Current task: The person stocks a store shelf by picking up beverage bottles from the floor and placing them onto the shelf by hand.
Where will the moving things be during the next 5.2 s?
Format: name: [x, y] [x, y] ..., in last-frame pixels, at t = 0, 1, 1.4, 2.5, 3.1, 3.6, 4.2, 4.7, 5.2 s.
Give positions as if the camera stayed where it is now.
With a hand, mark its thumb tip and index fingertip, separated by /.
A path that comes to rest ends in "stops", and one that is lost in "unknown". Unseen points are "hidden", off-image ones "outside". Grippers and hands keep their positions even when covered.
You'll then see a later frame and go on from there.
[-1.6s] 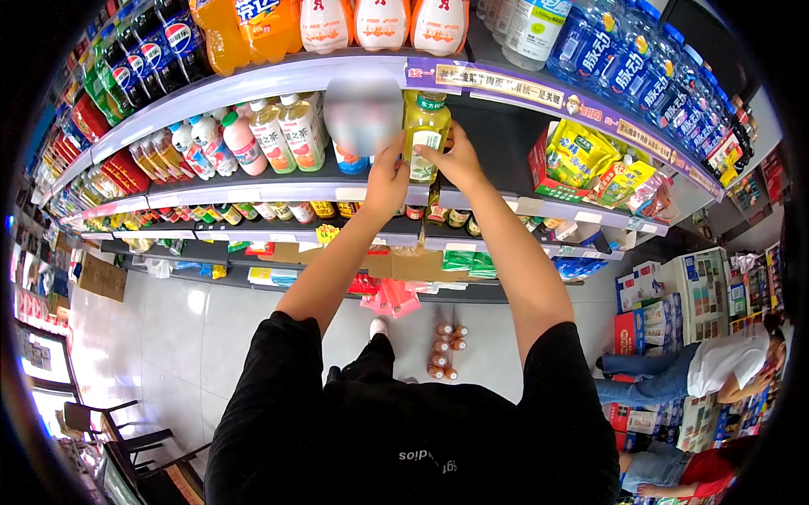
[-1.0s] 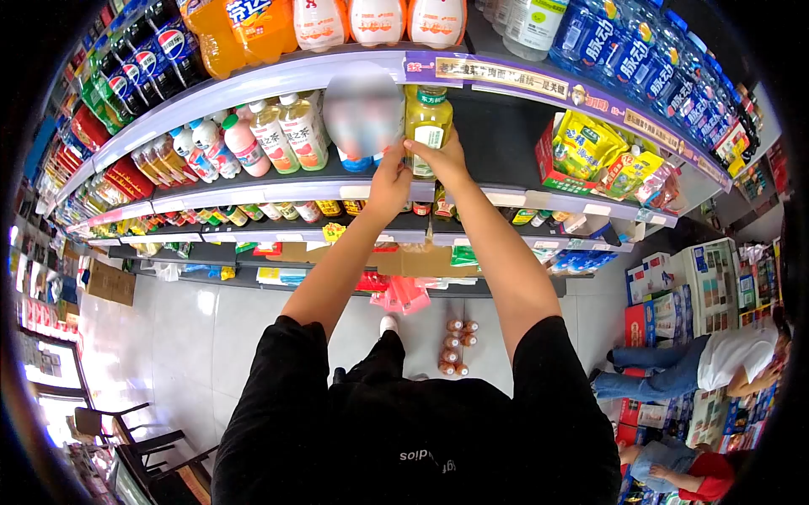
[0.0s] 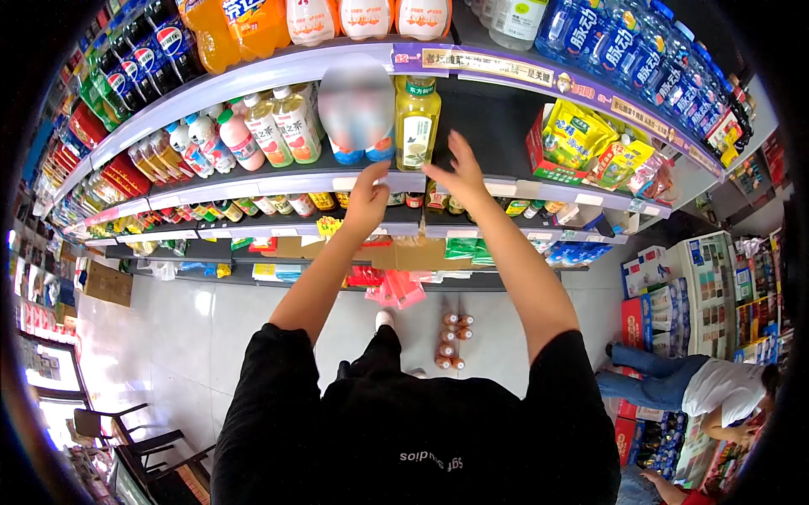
left hand: [384, 188]/[385, 167] [369, 404]/[370, 392] [376, 399]/[374, 387] [401, 403]/[397, 396] [392, 404]/[388, 394] [391, 406]/[389, 398] [331, 431]/[333, 423] [303, 432]/[306, 432] [311, 433]/[311, 429]
right hand: [425, 169]/[455, 136] [449, 420]/[448, 418] [462, 424]/[464, 424] [465, 399]/[469, 400] [467, 424]/[471, 427] [460, 429]/[463, 431] [394, 428]/[400, 428] [384, 443]/[390, 445] [400, 451]/[401, 449]

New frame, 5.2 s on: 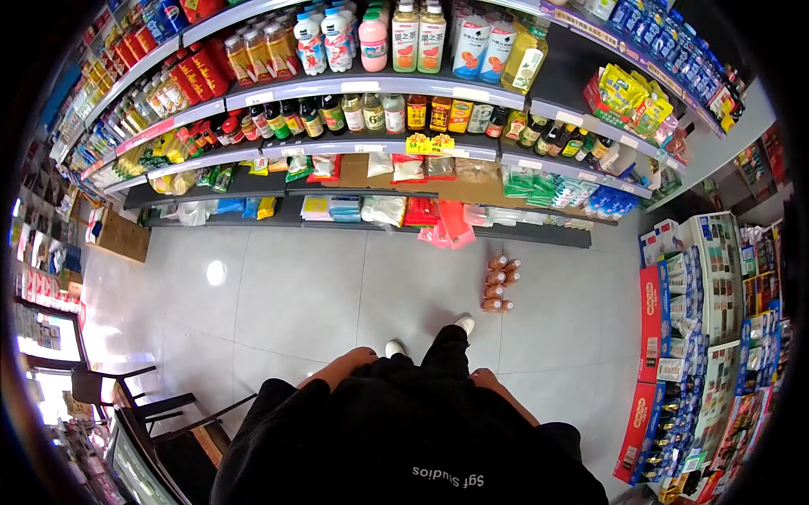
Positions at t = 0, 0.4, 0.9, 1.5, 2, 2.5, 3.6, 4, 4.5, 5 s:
amber tea bottle with white cap: [497, 264] [497, 264] [497, 264] [497, 264] [497, 264] [497, 264] [498, 262] [492, 266] [495, 258] [526, 228]
left hand: [379, 360]/[376, 359] [376, 360]/[375, 360] [387, 355]/[386, 356] [441, 369]/[428, 369] [497, 363]/[486, 368] [489, 327]/[480, 331] [505, 261]/[502, 256] [497, 268]/[498, 257] [505, 256]/[503, 247] [540, 230]/[536, 214]
right hand: [469, 382]/[468, 380] [459, 369]/[462, 369] [468, 369]/[471, 371] [504, 399]/[508, 401] [562, 389]/[560, 388] [549, 367]/[544, 361] [521, 266]/[522, 258] [518, 270]/[520, 262] [520, 261]/[523, 253] [534, 242]/[535, 225]

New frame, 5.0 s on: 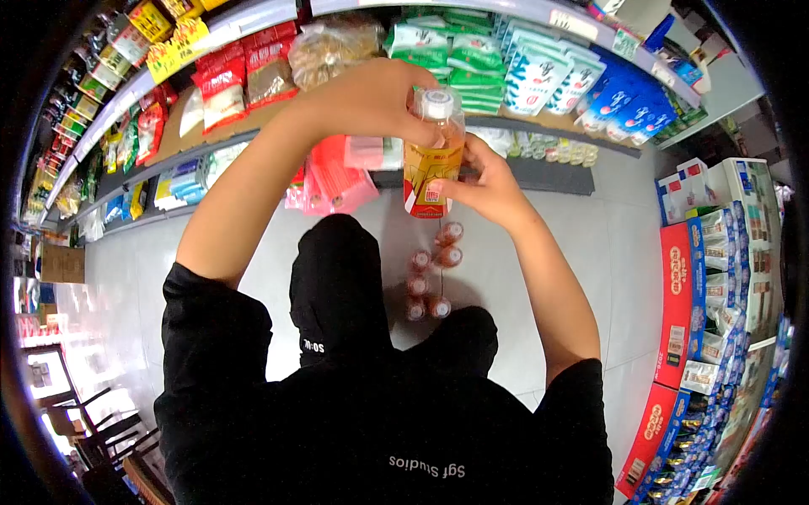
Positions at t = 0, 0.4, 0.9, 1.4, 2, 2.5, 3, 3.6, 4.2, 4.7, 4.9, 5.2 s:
amber tea bottle with white cap: [434, 157] [470, 24] hidden hidden hidden hidden hidden hidden hidden hidden hidden hidden
amber tea bottle with white cap: [450, 234] [450, 234] [450, 234] [450, 234] [450, 234] [450, 234] [450, 234] [443, 200] [447, 194] stops
amber tea bottle with white cap: [420, 261] [420, 261] [420, 261] [420, 261] [420, 261] [420, 261] [420, 260] [419, 212] [413, 207] stops
amber tea bottle with white cap: [449, 256] [449, 256] [449, 256] [449, 256] [449, 256] [449, 256] [449, 256] [449, 256] [446, 254] [445, 218] stops
amber tea bottle with white cap: [417, 285] [417, 285] [417, 285] [417, 285] [417, 285] [417, 285] [417, 285] [417, 285] [417, 285] [417, 285] [416, 263] [416, 232]
left hand: [431, 144]/[428, 104] outside unknown
right hand: [435, 189]/[442, 140] [471, 80]/[492, 14] unknown

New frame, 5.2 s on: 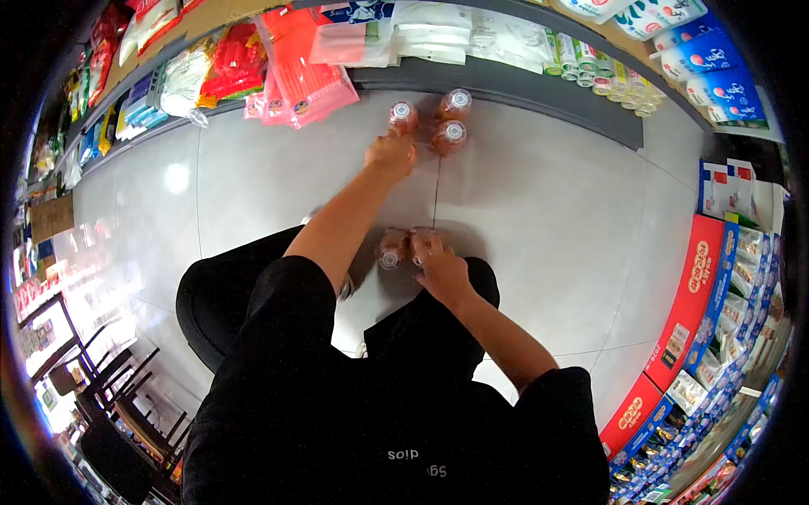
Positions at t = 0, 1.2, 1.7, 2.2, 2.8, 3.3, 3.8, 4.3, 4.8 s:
amber tea bottle with white cap: [393, 250] [393, 182] stops
amber tea bottle with white cap: [425, 247] [427, 165] stops
left hand: [407, 166]/[405, 146] [400, 188]/[403, 179] [312, 56]/[320, 45] unknown
right hand: [417, 275]/[418, 244] [445, 242]/[467, 212] [461, 170]/[502, 120] unknown

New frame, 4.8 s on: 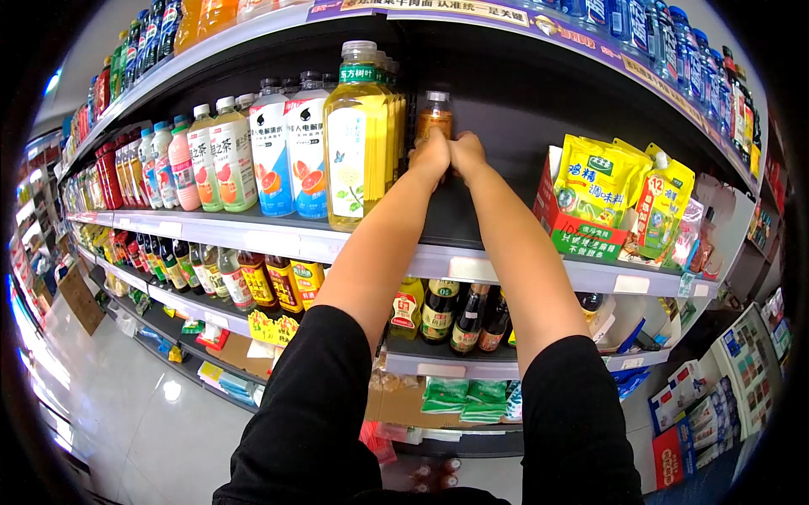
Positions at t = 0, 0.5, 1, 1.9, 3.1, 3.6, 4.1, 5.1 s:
left hand: [430, 128]/[427, 141] [434, 130]/[417, 142] [459, 113]/[440, 127] outside outside outside outside [433, 482]/[428, 480]
right hand: [432, 140]/[457, 139] [434, 135]/[459, 139] [450, 118]/[469, 124] outside/[461, 499] outside outside outside [440, 475]/[443, 468]

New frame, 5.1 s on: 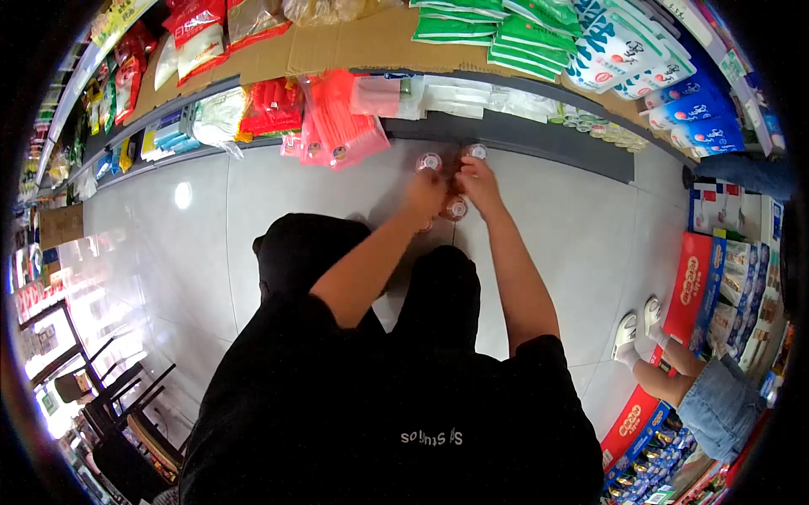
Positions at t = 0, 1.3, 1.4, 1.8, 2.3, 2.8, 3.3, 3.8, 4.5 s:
amber tea bottle with white cap: [429, 167] [455, 158] [467, 168] [527, 297] hidden hidden hidden hidden hidden
left hand: [445, 187]/[438, 182] [449, 182]/[444, 123] [461, 190]/[452, 119] [424, 165]/[583, 176] [433, 486]/[541, 32] unknown
right hand: [456, 174]/[461, 162] [481, 131]/[476, 99] [505, 121]/[501, 84] [701, 184]/outside unknown

